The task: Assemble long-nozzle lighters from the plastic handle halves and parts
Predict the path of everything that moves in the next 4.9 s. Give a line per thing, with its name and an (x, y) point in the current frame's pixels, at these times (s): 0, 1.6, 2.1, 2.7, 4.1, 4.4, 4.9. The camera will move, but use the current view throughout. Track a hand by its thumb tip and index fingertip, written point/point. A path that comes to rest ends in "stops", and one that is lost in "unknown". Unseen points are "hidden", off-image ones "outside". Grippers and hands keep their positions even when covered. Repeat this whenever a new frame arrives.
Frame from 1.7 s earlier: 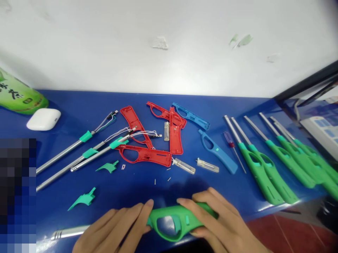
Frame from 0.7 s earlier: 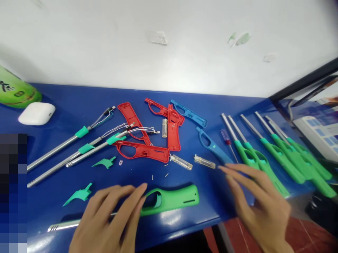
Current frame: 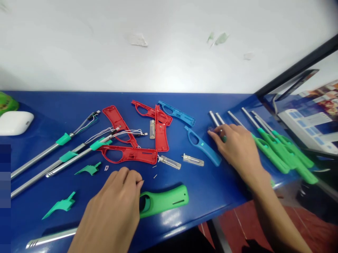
green long-nozzle lighter: (148, 204) (148, 204) (148, 204) (148, 204) (148, 204) (148, 204) (123, 218)
screwdriver with red and purple handle: (222, 135) (252, 239) (265, 236) (280, 225) (261, 212) (263, 212) (283, 230)
small silver screw: hidden (182, 199) (185, 197) hidden (190, 199) (192, 202) hidden
left hand: (136, 181)/(139, 186) (187, 190)/(183, 199) (188, 188)/(186, 199) (188, 191)/(188, 202) (190, 193)/(189, 203) (189, 195)/(190, 206) (186, 196)/(203, 188)
right hand: (211, 131)/(215, 133) outside/(266, 239) outside (290, 214)/(335, 241) (265, 209)/(294, 215) (267, 209)/(295, 214) (272, 222)/(331, 239)

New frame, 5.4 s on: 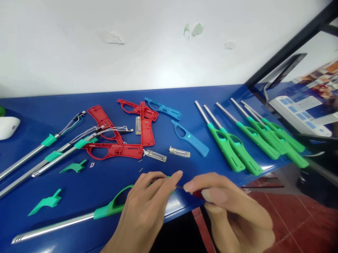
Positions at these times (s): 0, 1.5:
screwdriver with red and purple handle: (196, 192) (178, 188)
left hand: (163, 190)/(180, 173) (155, 193)/(170, 169)
right hand: (207, 194)/(202, 195) (182, 194)/(183, 190)

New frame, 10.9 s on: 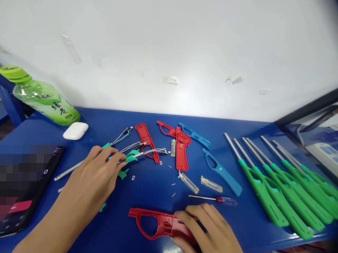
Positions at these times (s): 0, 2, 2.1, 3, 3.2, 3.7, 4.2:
metal nozzle tube with wires: (120, 161) outside outside (112, 226) stops
right hand: (177, 233)/(176, 213) (187, 233)/(178, 215) (187, 234)/(178, 216) (193, 237)/(182, 229) (192, 234)/(182, 230) (193, 230)/(183, 225) (194, 229)/(182, 225)

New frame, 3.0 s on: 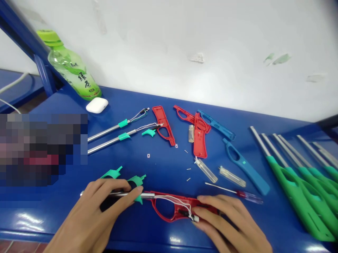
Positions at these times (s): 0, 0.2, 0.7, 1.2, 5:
red handle half: (178, 205) (180, 205) (179, 206) (179, 205) (183, 221)
right hand: (207, 224)/(194, 214) (206, 220)/(195, 214) (208, 217)/(196, 210) (208, 216)/(196, 209) (202, 225)/(192, 214)

